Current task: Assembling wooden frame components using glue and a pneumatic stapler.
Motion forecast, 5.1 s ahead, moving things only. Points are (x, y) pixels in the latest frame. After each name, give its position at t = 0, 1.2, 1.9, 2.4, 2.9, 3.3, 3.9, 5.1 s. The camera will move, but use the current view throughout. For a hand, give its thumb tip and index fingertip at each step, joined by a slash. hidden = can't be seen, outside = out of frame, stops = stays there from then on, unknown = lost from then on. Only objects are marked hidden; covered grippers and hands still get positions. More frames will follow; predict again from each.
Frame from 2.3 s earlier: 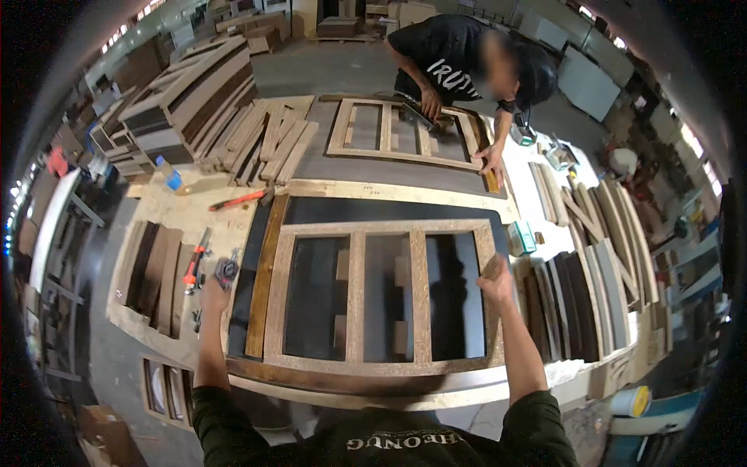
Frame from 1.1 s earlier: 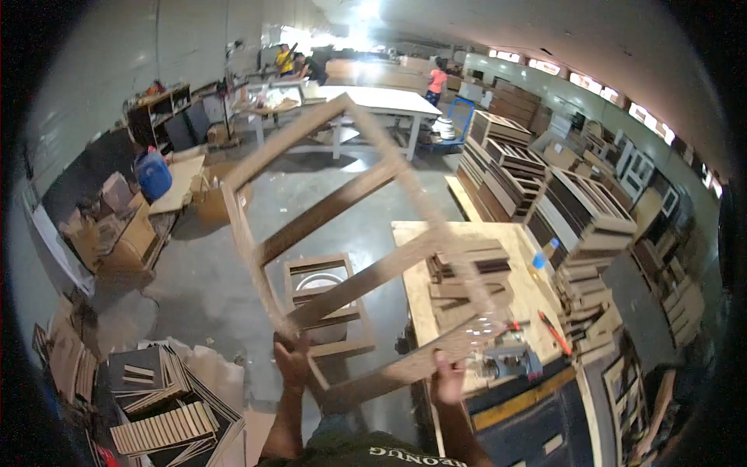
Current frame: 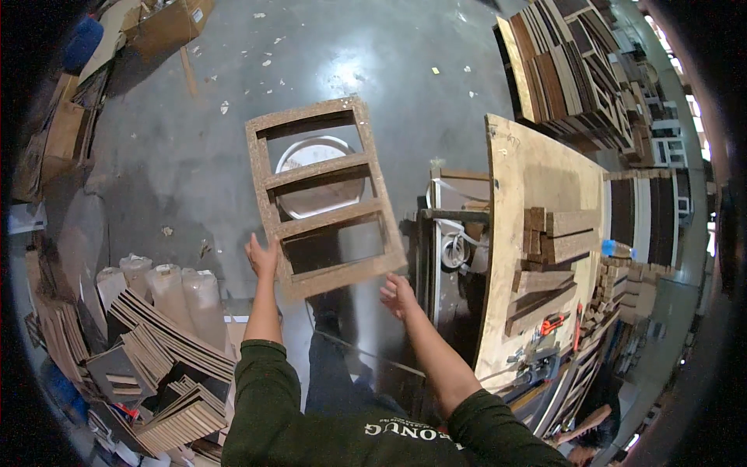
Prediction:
short particleboard strip: (543, 265) (543, 265) (543, 265) (543, 265) (547, 272) (534, 416) (526, 394) (524, 428)
short particleboard strip: (545, 298) (545, 298) (545, 298) (545, 298) (548, 294) (532, 427) (502, 454) outside
left hand: (278, 239)/(257, 233) (477, 423)/(495, 420) (506, 354)/(524, 340) (501, 311)/(524, 265) (503, 298)/(522, 259) (513, 418)/(520, 398) (490, 394)/(512, 386) (492, 447)/(503, 439)
right hand: (390, 273)/(391, 276) outside outside (498, 450)/(502, 433) (493, 439)/(499, 423) (503, 426)/(510, 417) (479, 450)/(487, 450) outside

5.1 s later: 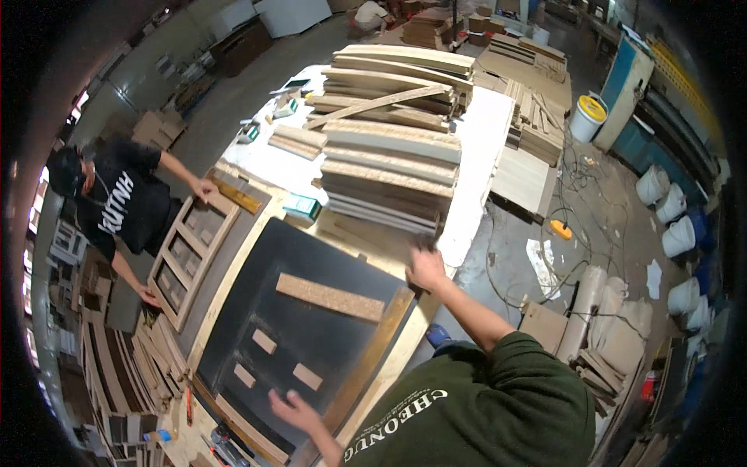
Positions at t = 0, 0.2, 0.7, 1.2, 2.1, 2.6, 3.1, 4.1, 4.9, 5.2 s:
short particleboard strip: (379, 233) (367, 263) (288, 333) (272, 382) (268, 386) stops
short particleboard strip: (391, 134) (391, 134) (378, 131) (295, 326) (290, 350) stops
long particleboard rail: (379, 104) (379, 104) (379, 104) (379, 104) (379, 104) (371, 111) (367, 126) (274, 300) (257, 368) (257, 368)
long particleboard rail: hidden hidden hidden hidden hidden hidden (370, 110) (298, 297) (301, 418) (341, 416)
left hand: (292, 391)/(275, 389) (347, 308)/(352, 297) (318, 347)/(305, 343) (307, 399)/(284, 399) (345, 324)/(321, 310) (360, 274)/(340, 267) (368, 277)/(345, 268) (272, 347)/(284, 311) (292, 442)/(258, 437) (329, 443)/(311, 435)
right hand: (403, 272)/(403, 249) (396, 288)/(395, 263) (440, 144)/(431, 129) (341, 343)/(319, 321) (492, 180)/(498, 170) (420, 113)/(417, 90) (425, 128)/(423, 121) (451, 268)/(441, 249) (381, 352)/(360, 333) (407, 342)/(393, 328)

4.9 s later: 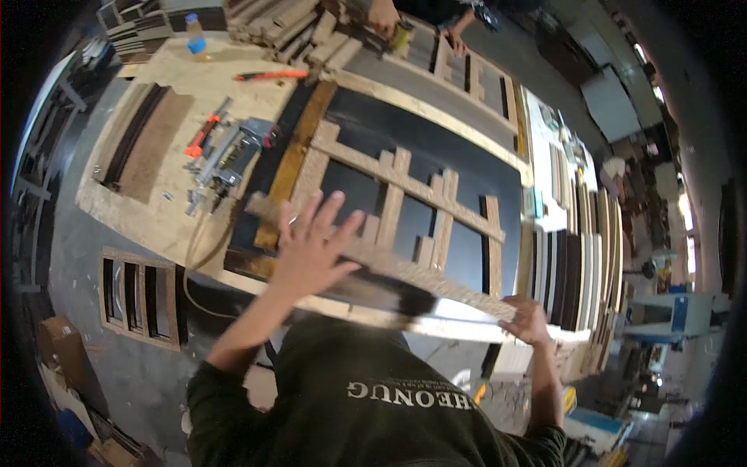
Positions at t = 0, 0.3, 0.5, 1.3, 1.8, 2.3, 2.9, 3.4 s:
long particleboard rail: (411, 187) (411, 187) (411, 187) (412, 180) (416, 128) (418, 152) stops
long particleboard rail: (391, 264) (371, 292) (378, 283) (376, 286) (382, 299) (394, 297) (391, 277) (385, 280)
left hand: (350, 262)/(356, 220) (337, 293)/(339, 269) (343, 284)/(346, 264) (400, 178)/(401, 163) (407, 131)/(404, 123) (421, 159)/(409, 144) (323, 198)/(314, 162) (289, 203)/(280, 170)
right hand: (497, 326)/(501, 302) (466, 328)/(476, 313) (473, 315)/(480, 301) (471, 306)/(475, 295) (468, 313)/(473, 303) (473, 308)/(475, 301) (363, 284)/(364, 260) (322, 275)/(318, 257)

